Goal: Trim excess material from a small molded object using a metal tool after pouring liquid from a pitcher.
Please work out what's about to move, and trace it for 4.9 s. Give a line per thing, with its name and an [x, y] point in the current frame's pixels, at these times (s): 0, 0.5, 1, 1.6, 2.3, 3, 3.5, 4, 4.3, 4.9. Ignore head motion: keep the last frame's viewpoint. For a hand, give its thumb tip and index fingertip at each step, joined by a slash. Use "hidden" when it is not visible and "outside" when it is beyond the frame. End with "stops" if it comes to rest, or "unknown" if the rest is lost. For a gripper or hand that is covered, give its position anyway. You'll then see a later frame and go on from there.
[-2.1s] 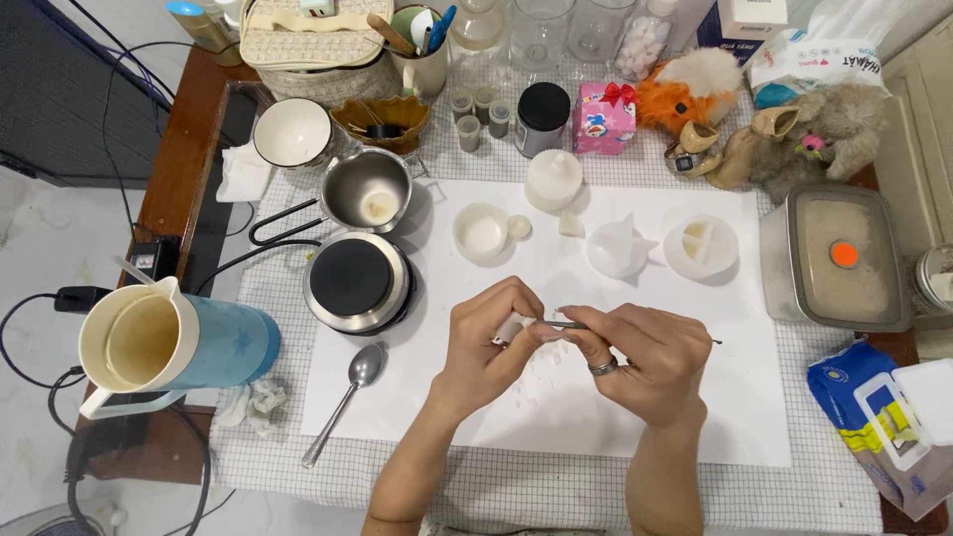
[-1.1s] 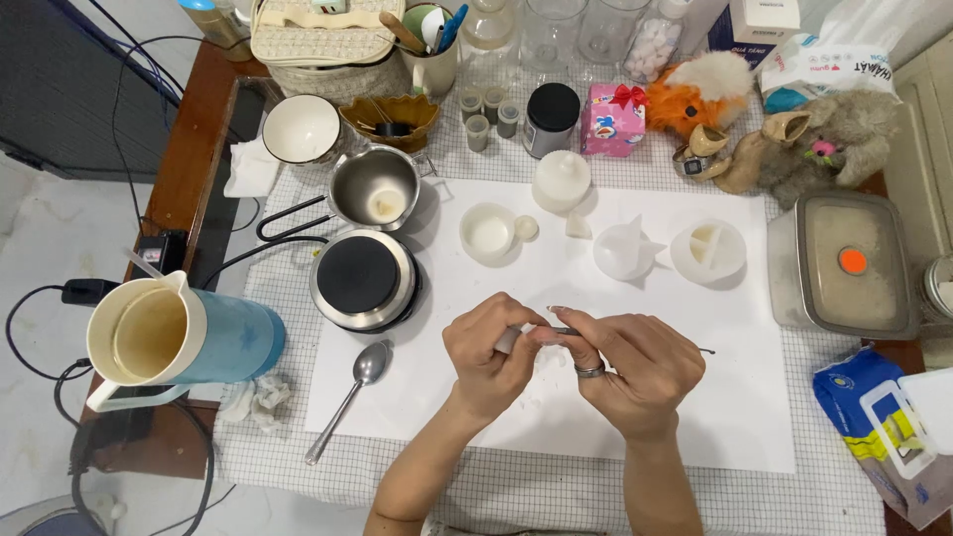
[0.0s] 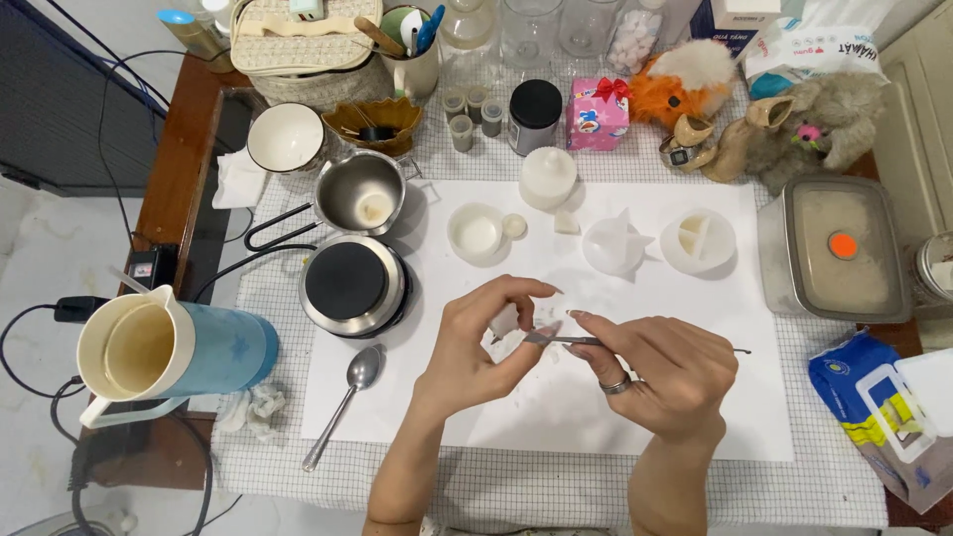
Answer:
thin metal carving tool: [596, 341] [568, 352] [569, 352] [564, 347] [592, 333] [575, 344] stops
small white molded wax piece: [506, 331] [504, 345] [505, 356] [503, 341] [521, 322] [519, 344] [520, 352] [510, 348] [509, 347] [505, 340]
left hand: [546, 328]/[553, 291] [560, 368]/[534, 330] [547, 354]/[546, 346] [544, 346]/[542, 329] [559, 340]/[560, 297] [563, 347]/[550, 341] [558, 344]/[536, 358] [557, 351]/[553, 336] [558, 353]/[536, 349] [560, 350]/[533, 344]
right hand: [578, 332]/[581, 321] [567, 343]/[563, 340] [566, 345]/[564, 342] [552, 349]/[553, 335] [582, 329]/[579, 329] [570, 338]/[567, 338] [572, 335]/[571, 333] [562, 343]/[563, 343] stops

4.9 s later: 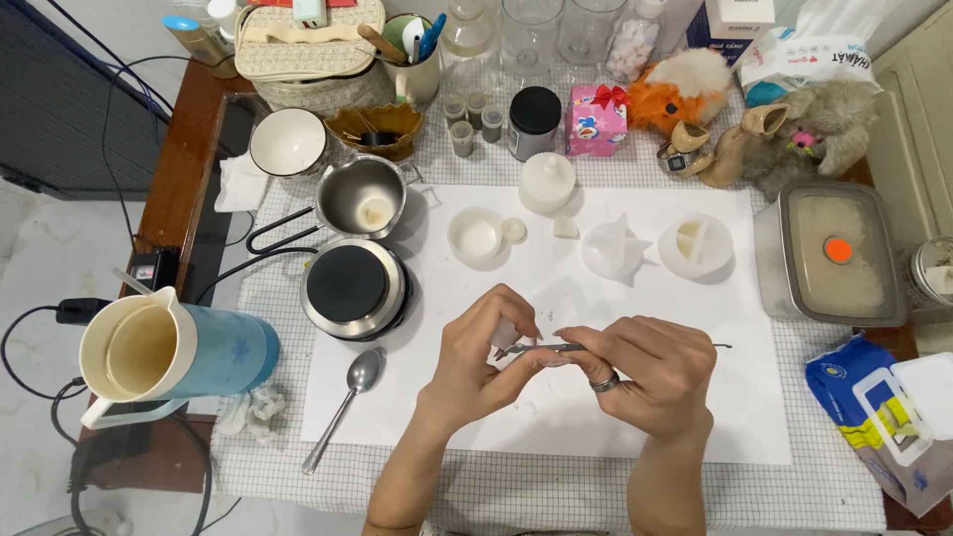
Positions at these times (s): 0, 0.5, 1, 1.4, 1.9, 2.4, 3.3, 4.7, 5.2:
thin metal carving tool: [575, 347] [574, 349] [583, 350] [576, 356] [576, 360] [571, 355] [572, 374] [598, 354] [583, 330]
small white molded wax piece: [505, 338] [507, 347] [518, 353] [510, 350] [510, 364] [505, 363] [487, 378] [513, 314] [509, 302]
left hand: [559, 347]/[533, 341] [557, 354]/[525, 351] [555, 343]/[524, 361] [556, 359]/[533, 350] [548, 366]/[526, 362] [546, 354]/[519, 370] [536, 358]/[535, 353] [521, 331]/[548, 293] [567, 355]/[546, 267]
right hand: [567, 342]/[567, 340] [562, 344]/[565, 340] [586, 342]/[575, 332] [574, 349]/[568, 341] [590, 338]/[564, 344] [556, 350]/[559, 337] [562, 365]/[565, 353] [590, 361]/[589, 346] [584, 329]/[579, 323]

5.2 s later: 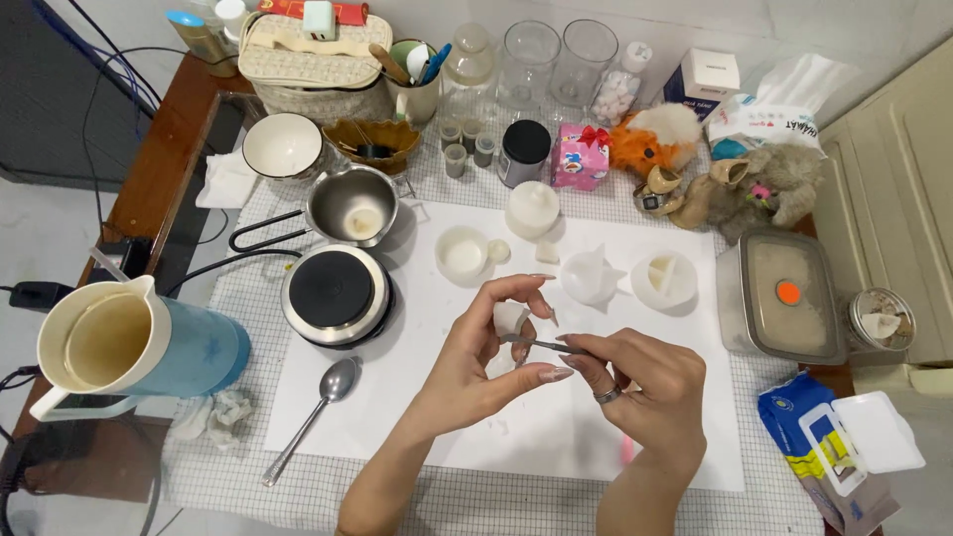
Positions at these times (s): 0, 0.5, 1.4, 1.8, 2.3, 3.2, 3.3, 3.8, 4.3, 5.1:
thin metal carving tool: [573, 350] [575, 357] [577, 368] [560, 363] [563, 370] [570, 363] [572, 363] [577, 373] [575, 370] [568, 340]
small white molded wax piece: [509, 317] [514, 331] [506, 361] [488, 371] [491, 350] [498, 368] [500, 367] [501, 366] [500, 375] [504, 323]
left hand: [562, 371]/[546, 287] [556, 361]/[540, 314] [560, 385]/[531, 349] [537, 372]/[505, 356] [557, 393]/[516, 334] [548, 371]/[514, 361] [552, 370]/[516, 354] [552, 381]/[525, 358] [551, 385]/[515, 360] [544, 333]/[526, 316]
right hand: [574, 350]/[570, 343] [573, 357]/[575, 342] [581, 370]/[576, 352] [557, 364]/[552, 350] [563, 378]/[553, 357] [569, 360]/[562, 350] [574, 367]/[562, 349] [579, 379]/[570, 361] [575, 373]/[567, 358] [563, 334]/[562, 338]

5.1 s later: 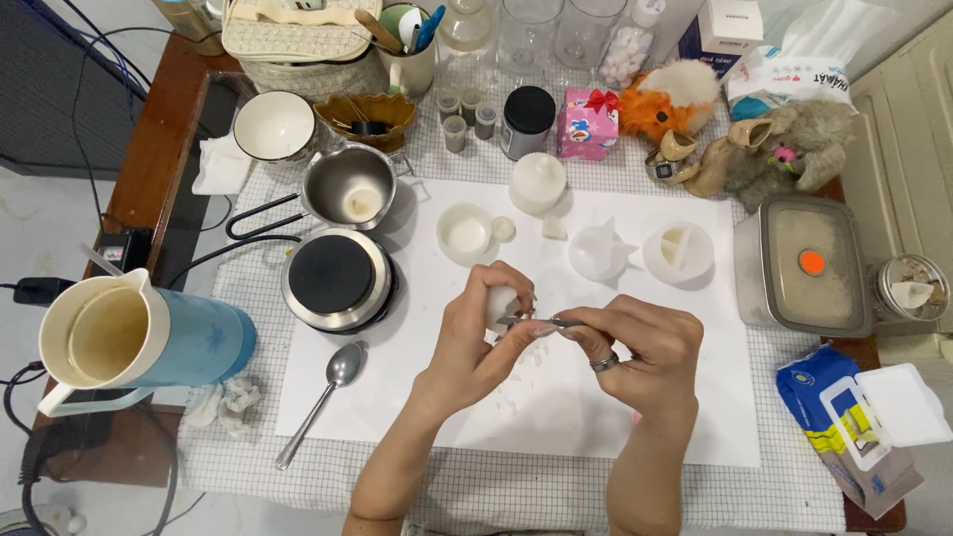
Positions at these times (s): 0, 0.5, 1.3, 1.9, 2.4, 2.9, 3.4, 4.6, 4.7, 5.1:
thin metal carving tool: [570, 323] [562, 325] [558, 315] [622, 318] [577, 327] [574, 329] [577, 326] [562, 326] [564, 326] [571, 326]
small white molded wax piece: [502, 307] [492, 330] [479, 321] [472, 309] [502, 311] [504, 319] [503, 326] [497, 311] [501, 320] [506, 307]
left hand: [545, 316]/[526, 299] [534, 323]/[510, 318] [529, 307]/[493, 314] [522, 282]/[525, 279] [550, 351]/[540, 269] [543, 326]/[533, 310] [543, 322]/[529, 321] [543, 321]/[527, 282] [543, 324]/[532, 302] [557, 321]/[540, 278]
right hand: [566, 318]/[564, 321] [559, 317]/[557, 315] [554, 309]/[558, 300] [621, 312]/[625, 301] [573, 320]/[574, 311] [576, 323]/[573, 320] [571, 319]/[568, 316] [554, 321]/[557, 318] [561, 320]/[561, 317] [566, 320]/[567, 322]

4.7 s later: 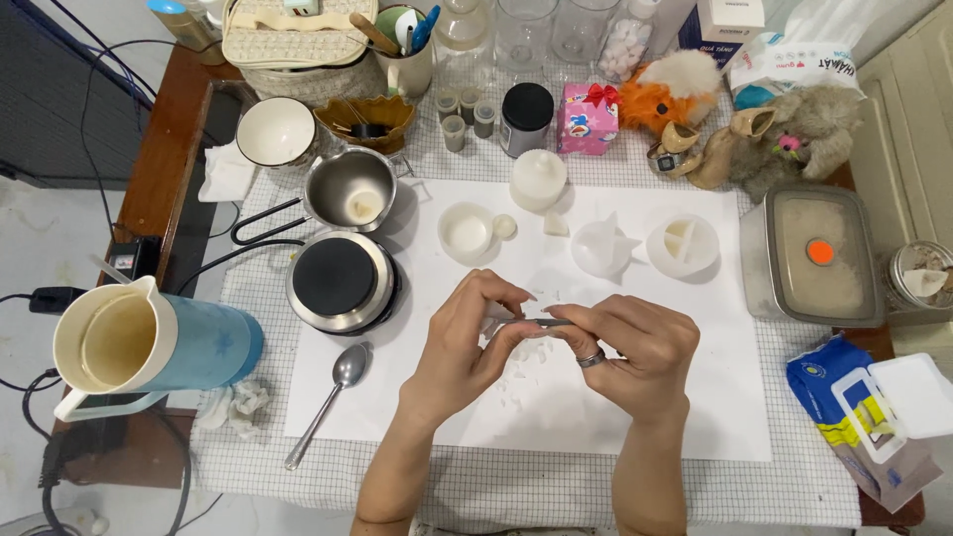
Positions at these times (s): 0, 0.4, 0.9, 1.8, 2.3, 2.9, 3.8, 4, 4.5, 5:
thin metal carving tool: [558, 322] [565, 322] [565, 324] [569, 323] [563, 319] [562, 305] [604, 311] [593, 326] [588, 326] [570, 342]
small white molded wax piece: [494, 317] [498, 304] [493, 319] [497, 324] [490, 329] [478, 316] [510, 298] [510, 313] [515, 323] [510, 329]
left hand: [537, 320]/[525, 299] [550, 317]/[531, 274] [542, 320]/[520, 308] [546, 322]/[519, 312] [542, 318]/[512, 318] [536, 310]/[507, 289] [526, 309]/[538, 279] [544, 333]/[545, 295] [544, 345]/[541, 306] [564, 360]/[532, 304]
right hand: [555, 316]/[555, 313] [560, 316]/[561, 318] [556, 316]/[557, 317] [563, 315]/[565, 318] [555, 311]/[557, 315] [553, 300]/[559, 293] [604, 306]/[610, 298] [587, 324]/[591, 315] [586, 321]/[583, 318] [566, 337]/[566, 337]

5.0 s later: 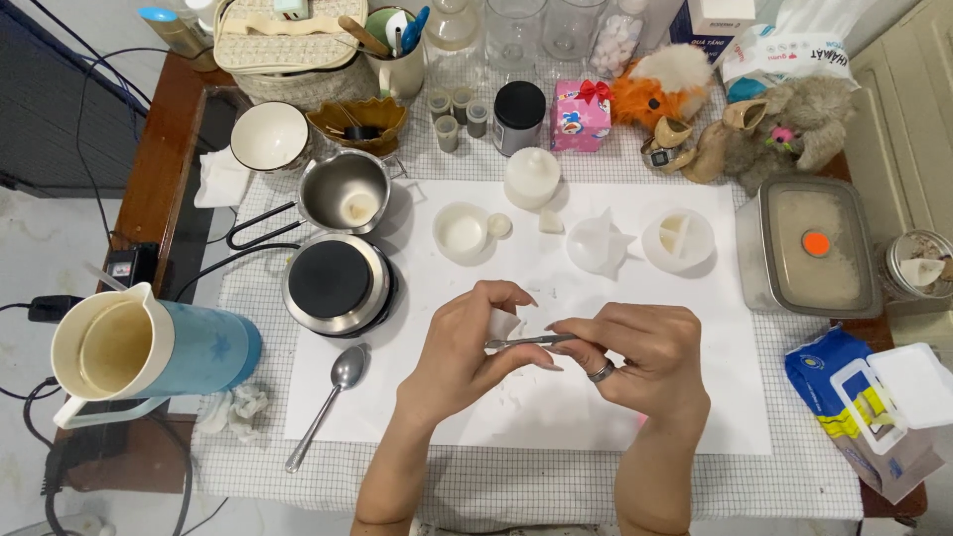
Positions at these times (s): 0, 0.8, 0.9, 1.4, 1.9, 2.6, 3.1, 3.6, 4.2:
thin metal carving tool: [561, 338] [566, 341] [565, 338] [551, 326] [548, 329] [543, 325] [525, 317] [521, 307] [557, 330]
small white molded wax piece: [502, 326] [494, 342] [492, 342] [475, 344] [468, 321] [465, 328] [450, 324] [480, 354] [481, 316]
left hand: [556, 356]/[523, 301] [549, 357]/[517, 324] [546, 353]/[513, 324] [527, 338]/[492, 322] [524, 344]/[489, 314] [520, 338]/[476, 314] [505, 321]/[462, 312] [529, 343]/[499, 335] [533, 330]/[497, 302]
right hand: [557, 332]/[557, 332] [560, 334]/[562, 332] [556, 331]/[558, 326] [540, 321]/[542, 316] [539, 329]/[539, 323] [537, 318]/[536, 316] [519, 312]/[515, 312] [520, 308]/[520, 308] [551, 323]/[556, 326]

